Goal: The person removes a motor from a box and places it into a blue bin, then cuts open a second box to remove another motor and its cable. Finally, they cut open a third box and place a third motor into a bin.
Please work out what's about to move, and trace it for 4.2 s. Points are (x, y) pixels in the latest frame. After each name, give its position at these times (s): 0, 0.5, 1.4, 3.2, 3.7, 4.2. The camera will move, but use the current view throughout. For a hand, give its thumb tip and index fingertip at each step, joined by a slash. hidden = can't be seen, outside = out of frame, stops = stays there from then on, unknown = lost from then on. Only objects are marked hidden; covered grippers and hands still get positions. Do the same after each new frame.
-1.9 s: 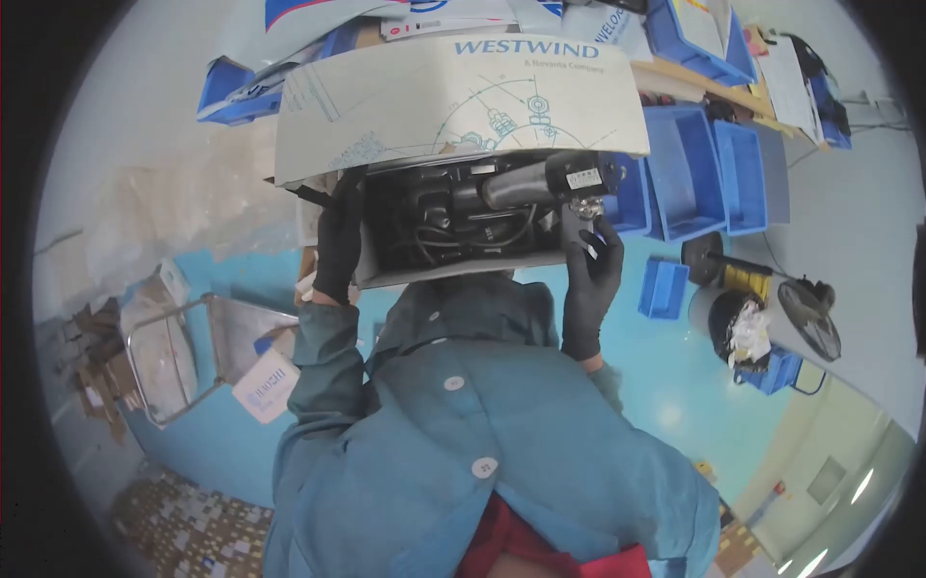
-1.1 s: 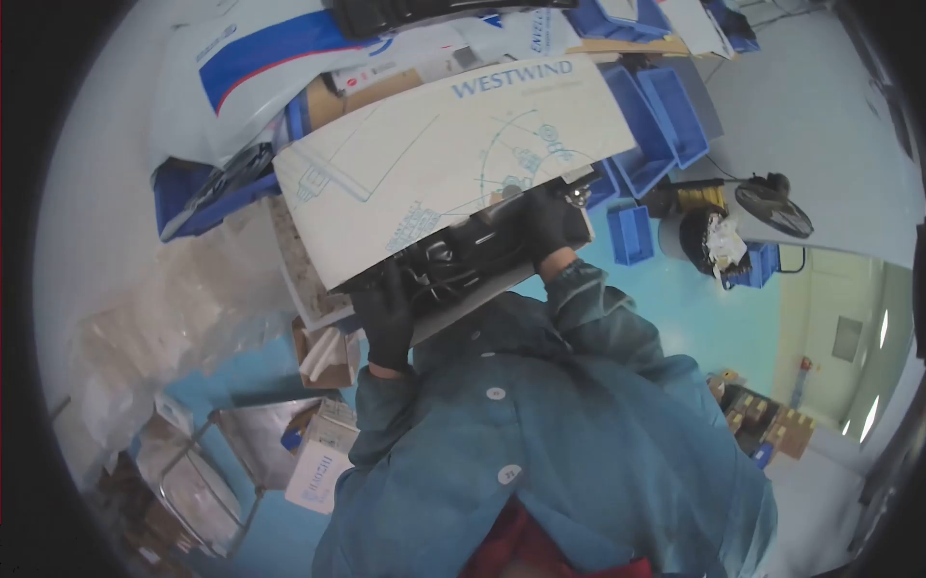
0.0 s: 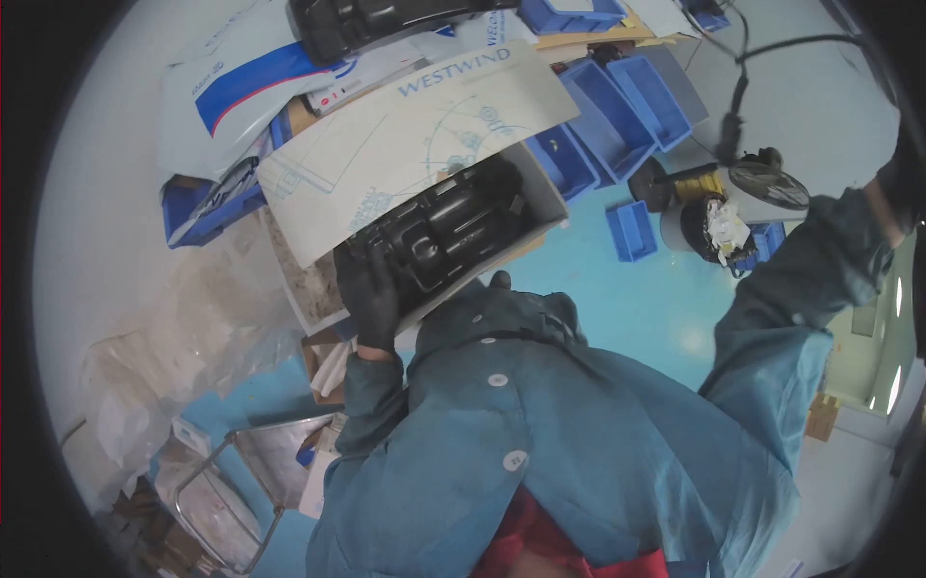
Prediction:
white Westwind cardboard box: (431, 195) (437, 185) (380, 274) (500, 245) (477, 265) (480, 269)
black and silver motor with cable: (728, 109) (803, 89) (592, 116) (589, 126) stops
thin dark knife: hidden hidden hidden (329, 398) (337, 356) (362, 363)
left hand: (371, 251)/(368, 230) (361, 276)/(340, 254) (324, 358)/(299, 348) (374, 344)/(358, 320) (357, 369)/(354, 349) (373, 364)/(366, 348)

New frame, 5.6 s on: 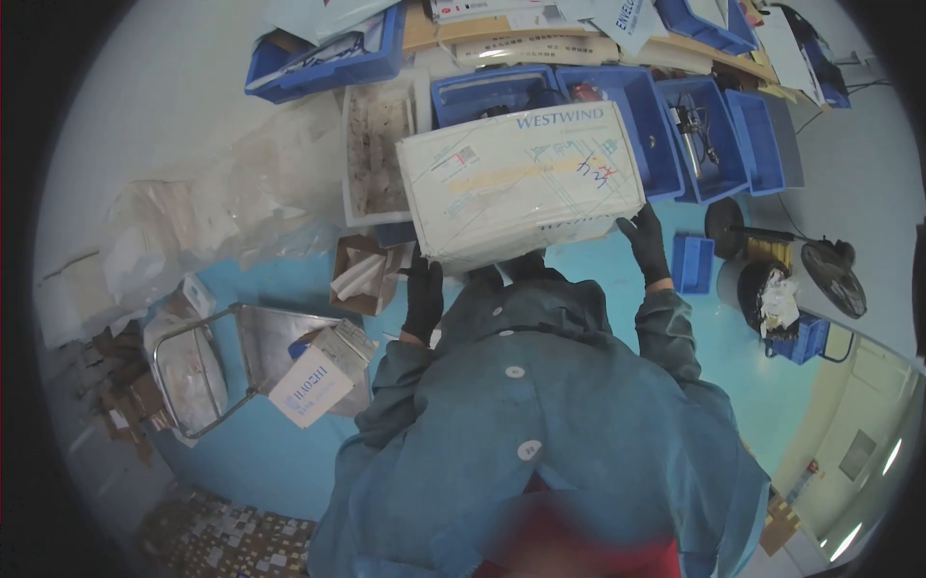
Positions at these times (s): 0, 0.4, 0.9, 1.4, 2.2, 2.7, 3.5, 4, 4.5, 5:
white Westwind cardboard box: (521, 185) (508, 161) (513, 154) (508, 148) (516, 149) stops
thin dark knife: (409, 272) (358, 195) (372, 176) hidden hidden (536, 138) (459, 183) (460, 184) (457, 186) (464, 182)
left hand: (431, 274)/(435, 264) (393, 198)/(398, 212) (391, 179)/(402, 206) (389, 184)/(384, 176) (367, 229)/(387, 238) (426, 191)/(435, 205) (441, 192)/(395, 144) stops
right hand: (619, 216)/(627, 188) (638, 140)/(635, 131) (641, 119)/(640, 125) (631, 119)/(628, 124) (621, 173)/(614, 153) (550, 161)/(529, 168) (490, 222)/(464, 181) (486, 223)/(467, 179) stops

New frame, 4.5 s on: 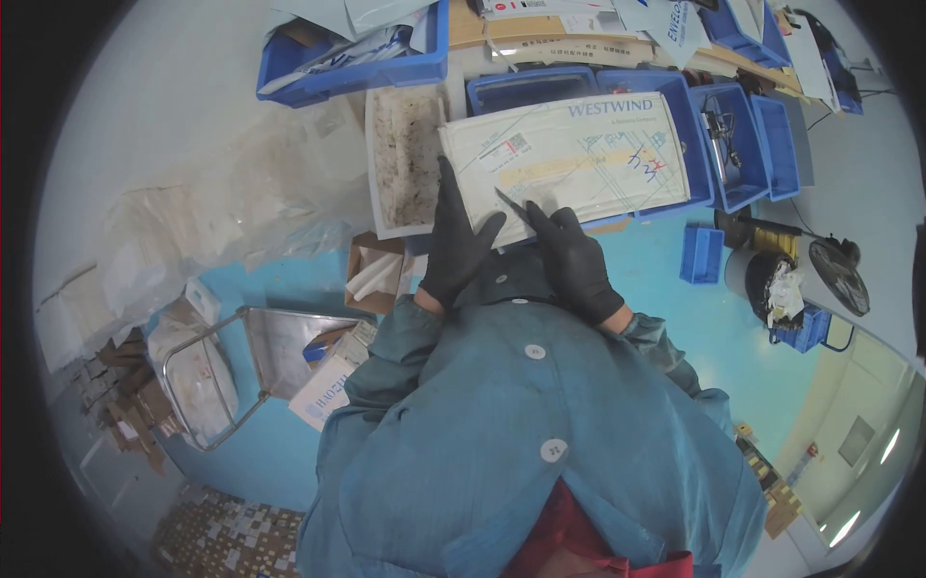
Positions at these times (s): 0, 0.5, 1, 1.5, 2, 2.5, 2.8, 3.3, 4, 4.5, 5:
white Westwind cardboard box: (566, 163) (566, 162) (567, 161) (569, 157) (571, 159) (574, 156) (568, 163) (570, 160) (581, 155) (595, 152) (585, 152)
thin dark knife: (514, 207) (519, 201) (519, 167) (470, 163) (489, 148) (479, 154) (542, 133) (631, 114) (629, 136) (636, 121) (603, 152)
pale yellow tape label strip: (564, 166) (564, 166) (564, 166) (564, 166) (564, 166) (564, 166) (605, 161) (588, 143) (592, 161) (605, 162) (598, 158)
left hand: (499, 212)/(445, 159) (498, 213)/(445, 162) (498, 212)/(446, 161) (501, 208)/(447, 158) (499, 211)/(445, 162) (492, 210)/(439, 176) (496, 208)/(444, 161) (513, 208)/(452, 157) (558, 150)/(550, 161) (580, 150)/(568, 163) (562, 150)/(558, 145)
right hand: (545, 243)/(529, 203) (546, 242)/(533, 200) (533, 204)/(534, 176) (508, 188)/(505, 191) (510, 175)/(515, 181) (501, 170)/(503, 173) (524, 143)/(529, 162) (615, 130)/(615, 145) (618, 152)/(611, 158) (651, 140)/(625, 146) (625, 159)/(609, 151)

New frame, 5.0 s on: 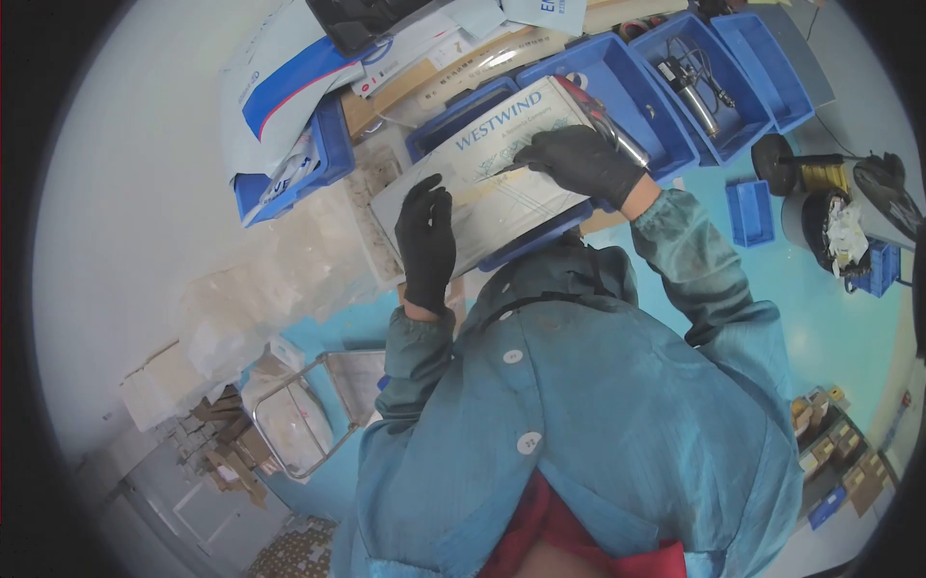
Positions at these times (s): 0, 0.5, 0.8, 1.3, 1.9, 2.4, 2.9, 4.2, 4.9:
thin dark knife: (511, 168) (502, 170) (497, 171) (512, 160) (533, 149) (516, 175) (501, 184) (544, 117) (572, 119)
pale yellow tape label strip: (489, 184) (487, 184) (485, 184) (485, 183) (485, 182) (481, 187) (476, 188) (497, 165) (523, 120)
left hand: (444, 195)/(445, 189) (444, 186)/(453, 190) (444, 184)/(453, 187) (439, 195)/(436, 191) (429, 198)/(444, 201) (433, 200)/(443, 201) (427, 199)/(444, 196) (465, 162)/(484, 152) (436, 165)/(405, 147)
right hand: (538, 164)/(519, 164) (534, 161)/(514, 163) (528, 163)/(513, 165) (543, 148)/(522, 152) (573, 140)/(549, 139) (557, 177)/(522, 168) (547, 180)/(505, 172) (557, 142)/(549, 125) (626, 102)/(570, 104)

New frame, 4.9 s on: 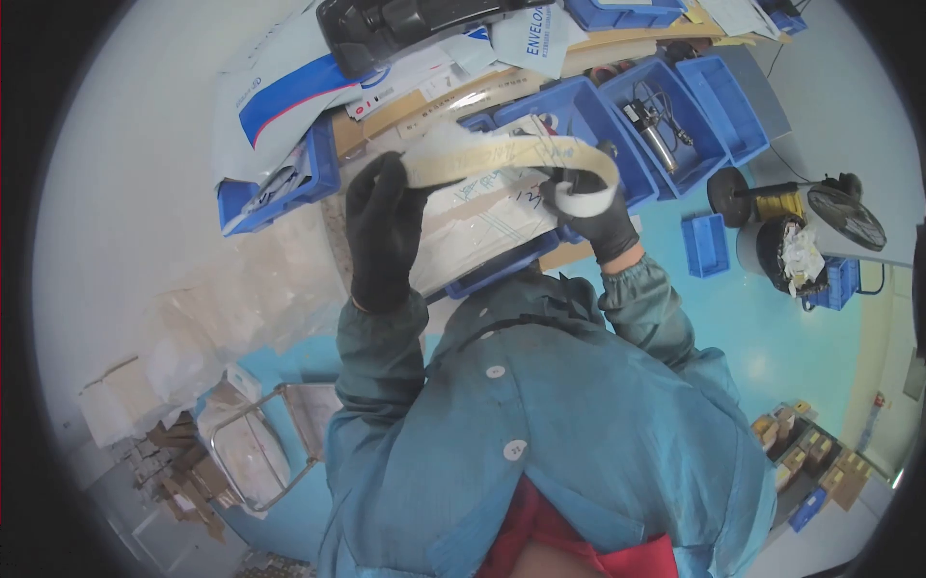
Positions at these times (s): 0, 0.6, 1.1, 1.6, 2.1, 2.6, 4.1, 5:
thin dark knife: (551, 153) (612, 265) (716, 331) (747, 330) (783, 257) hidden hidden hidden
pale yellow tape label strip: (514, 150) (534, 273) (670, 333) (719, 341) (767, 252) (713, 170) (628, 75) (630, 81)
left hand: (440, 181)/(427, 156) (489, 241)/(500, 252) (633, 300)/(646, 282) (698, 315)/(708, 321) (762, 239)/(753, 231) (701, 184)/(698, 159) (602, 89)/(588, 79) (567, 279)/(565, 287)
right hand: (601, 139)/(550, 140) (575, 294)/(563, 299) (692, 350)/(686, 350) (742, 342)/(737, 349) (779, 268)/(780, 279) (729, 162)/(731, 165) (649, 62)/(643, 55) (675, 208)/(673, 215)

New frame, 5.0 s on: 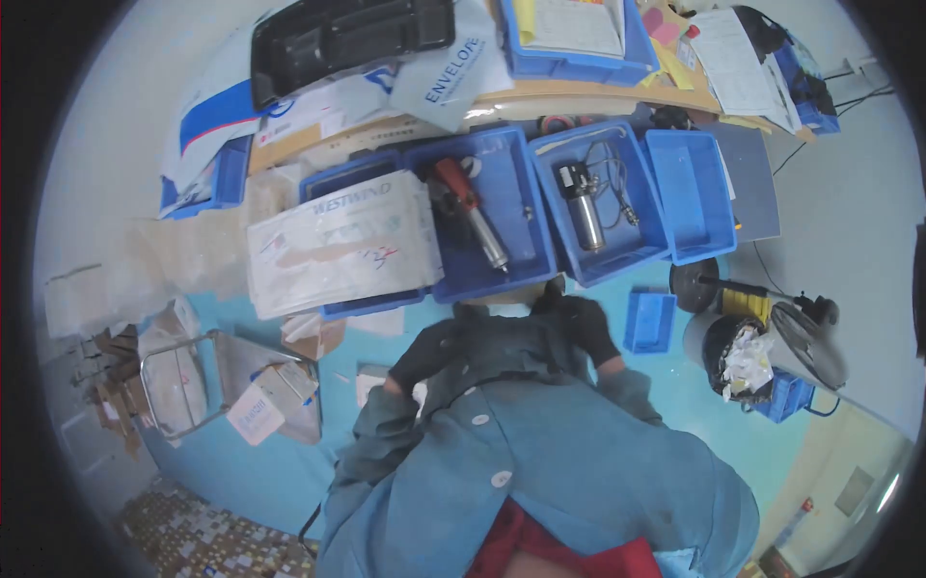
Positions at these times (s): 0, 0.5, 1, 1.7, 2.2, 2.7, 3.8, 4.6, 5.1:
white Westwind cardboard box: (344, 246) (344, 246) (344, 246) (342, 263) (332, 311) (333, 318) (360, 296) (359, 298) (356, 276)
thin dark knife: hidden (454, 337) (507, 332) (455, 323) (504, 337) (510, 352) hidden hidden hidden
left hand: (444, 328)/(445, 333) (353, 359)/(364, 348) (310, 324)/(306, 317) (311, 341)/(308, 331) (266, 384)/(269, 364) (269, 401)/(269, 412) (292, 355)/(297, 337) (290, 359)/(291, 336) (310, 350)/(283, 324)
right hand: (564, 296)/(563, 302) (460, 344)/(477, 351) (485, 347)/(487, 369) (432, 334)/(432, 339) (473, 360)/(465, 350) (492, 353)/(474, 369) (447, 322)/(449, 300) (445, 322)/(454, 294) (432, 314)/(446, 277)

